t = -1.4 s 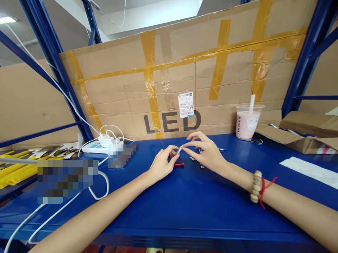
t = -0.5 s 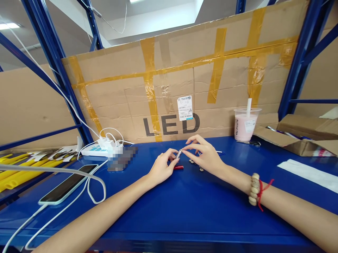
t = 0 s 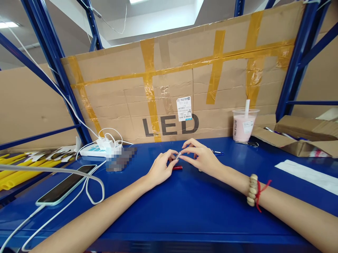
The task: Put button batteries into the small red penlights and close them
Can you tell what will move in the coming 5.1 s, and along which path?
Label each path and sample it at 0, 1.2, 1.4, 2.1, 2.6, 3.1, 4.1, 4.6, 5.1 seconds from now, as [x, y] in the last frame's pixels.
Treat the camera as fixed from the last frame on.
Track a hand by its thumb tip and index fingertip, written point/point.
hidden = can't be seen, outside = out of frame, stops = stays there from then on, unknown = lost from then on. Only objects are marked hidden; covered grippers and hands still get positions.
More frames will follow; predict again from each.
left hand: [177, 160]/[179, 157] [174, 156]/[178, 157] [175, 157]/[179, 157] [177, 158]/[179, 158] [167, 156]/[173, 158] [176, 157]/[175, 158] [178, 157]/[177, 160] [178, 159]/[179, 161] [175, 155]/[176, 155]
right hand: [182, 156]/[180, 156] [181, 157]/[179, 154] [180, 158]/[178, 155] [180, 156]/[182, 156] [182, 156]/[182, 151] [182, 162]/[175, 161] [182, 152]/[179, 151] [180, 156]/[179, 157] [185, 154]/[185, 154]

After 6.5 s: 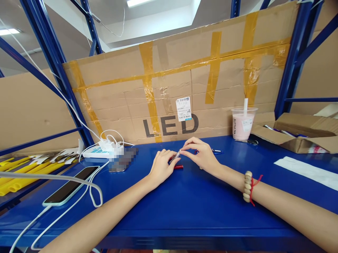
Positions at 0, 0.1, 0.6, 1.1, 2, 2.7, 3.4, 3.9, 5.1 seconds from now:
silver penlight: [175, 156] [175, 155] [176, 154] [174, 154] [177, 156] [175, 155] [182, 159] [183, 166] [177, 163]
small metal end cap: hidden hidden hidden hidden hidden [198, 158] [187, 156] [189, 165] [185, 161]
left hand: [179, 157]/[179, 158] [179, 157]/[179, 158] [178, 156]/[178, 155] [179, 157]/[178, 156] [181, 159]/[178, 162] [179, 157]/[178, 159] [183, 160]/[187, 163] [184, 166]/[189, 167] [180, 162]/[180, 165]
right hand: [182, 151]/[181, 151] [182, 151]/[181, 152] [187, 145]/[187, 147] [192, 158]/[193, 160] [183, 148]/[182, 148] [198, 162]/[199, 160] [188, 155]/[188, 155] [187, 164]/[190, 164] [184, 160]/[186, 162]

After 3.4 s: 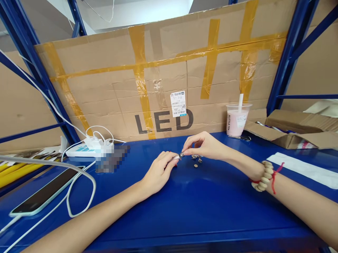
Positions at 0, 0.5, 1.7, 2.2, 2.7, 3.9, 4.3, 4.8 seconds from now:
silver penlight: [176, 157] [176, 165] [170, 162] [169, 158] [173, 159] [169, 157] stops
small metal end cap: [181, 155] [183, 164] [178, 159] [176, 154] [178, 157] [183, 151] [189, 161] [189, 161]
left hand: [177, 158]/[181, 161] [178, 166]/[183, 166] [174, 161]/[173, 164] [173, 157]/[178, 155] [175, 158]/[179, 163] [174, 156]/[174, 155] [173, 155]/[173, 157] [172, 154]/[173, 154]
right hand: [183, 154]/[182, 153] [181, 163]/[184, 163] [178, 158]/[180, 161] [175, 156]/[179, 159] [179, 159]/[183, 158] [183, 151]/[193, 160] [187, 152]/[200, 160] [193, 152]/[203, 157]

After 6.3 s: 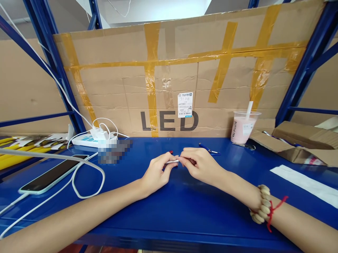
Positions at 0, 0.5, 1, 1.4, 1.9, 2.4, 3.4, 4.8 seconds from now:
silver penlight: [172, 162] [170, 159] [170, 157] [171, 162] [170, 159] [172, 160] [172, 162] [198, 151]
silver penlight end cap: [180, 160] [178, 157] [178, 155] [179, 161] [177, 157] [179, 158] [180, 160] [206, 146]
left hand: [175, 162]/[176, 165] [175, 158]/[181, 158] [175, 157]/[178, 157] [176, 163]/[174, 165] [175, 159]/[181, 158] [177, 159]/[180, 162] [178, 163]/[178, 161] [201, 150]/[202, 156]
right hand: [180, 156]/[185, 168] [177, 155]/[182, 164] [182, 155]/[180, 157] [178, 159]/[181, 162] [175, 157]/[178, 162] [180, 158]/[180, 158] [178, 162]/[180, 163] [203, 140]/[212, 155]

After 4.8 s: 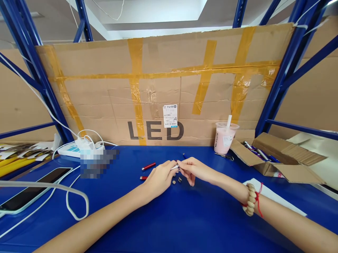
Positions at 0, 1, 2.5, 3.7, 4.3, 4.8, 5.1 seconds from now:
silver penlight: [173, 168] [175, 182] [173, 179] [171, 174] [173, 185] [172, 178] [172, 179]
silver penlight end cap: [178, 166] [180, 180] [180, 178] [179, 171] [181, 182] [178, 176] [179, 176]
left hand: [176, 168]/[177, 172] [178, 181]/[185, 187] [177, 180]/[183, 170] [177, 176]/[180, 171] [179, 182]/[187, 181] [178, 177]/[181, 183] [177, 177]/[181, 185]
right hand: [174, 161]/[184, 174] [176, 178]/[185, 194] [179, 178]/[182, 182] [181, 168]/[181, 171] [179, 181]/[183, 184] [179, 177]/[182, 175] [182, 180]/[183, 178]

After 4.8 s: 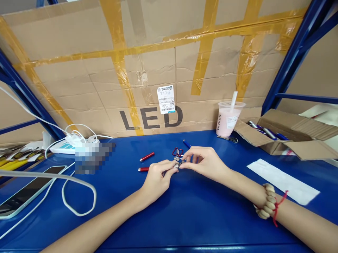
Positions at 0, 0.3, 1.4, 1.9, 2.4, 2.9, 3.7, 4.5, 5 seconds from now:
silver penlight: [171, 168] [171, 169] [162, 156] [160, 157] [163, 160] [161, 160] [164, 162] [162, 164] [164, 161]
silver carabiner clip: [179, 159] [179, 159] [179, 159] [179, 159] [182, 158] [173, 155] [171, 166] [169, 171] [171, 167]
silver penlight end cap: [178, 165] [179, 166] [164, 150] [160, 148] [165, 154] [160, 152] [162, 153] [163, 158] [165, 154]
left hand: [178, 166]/[182, 172] [177, 167]/[182, 175] [169, 154]/[166, 156] [165, 150]/[165, 160] [172, 156]/[169, 165] [174, 157]/[169, 163] [175, 157]/[171, 163] [170, 161]/[164, 169] [172, 161]/[166, 168]
right hand: [179, 167]/[182, 164] [183, 170]/[183, 167] [193, 154]/[191, 147] [193, 154]/[192, 149] [188, 160]/[189, 162] [181, 155]/[179, 155] [176, 164]/[175, 164] [171, 178]/[166, 162] [177, 172]/[170, 166]

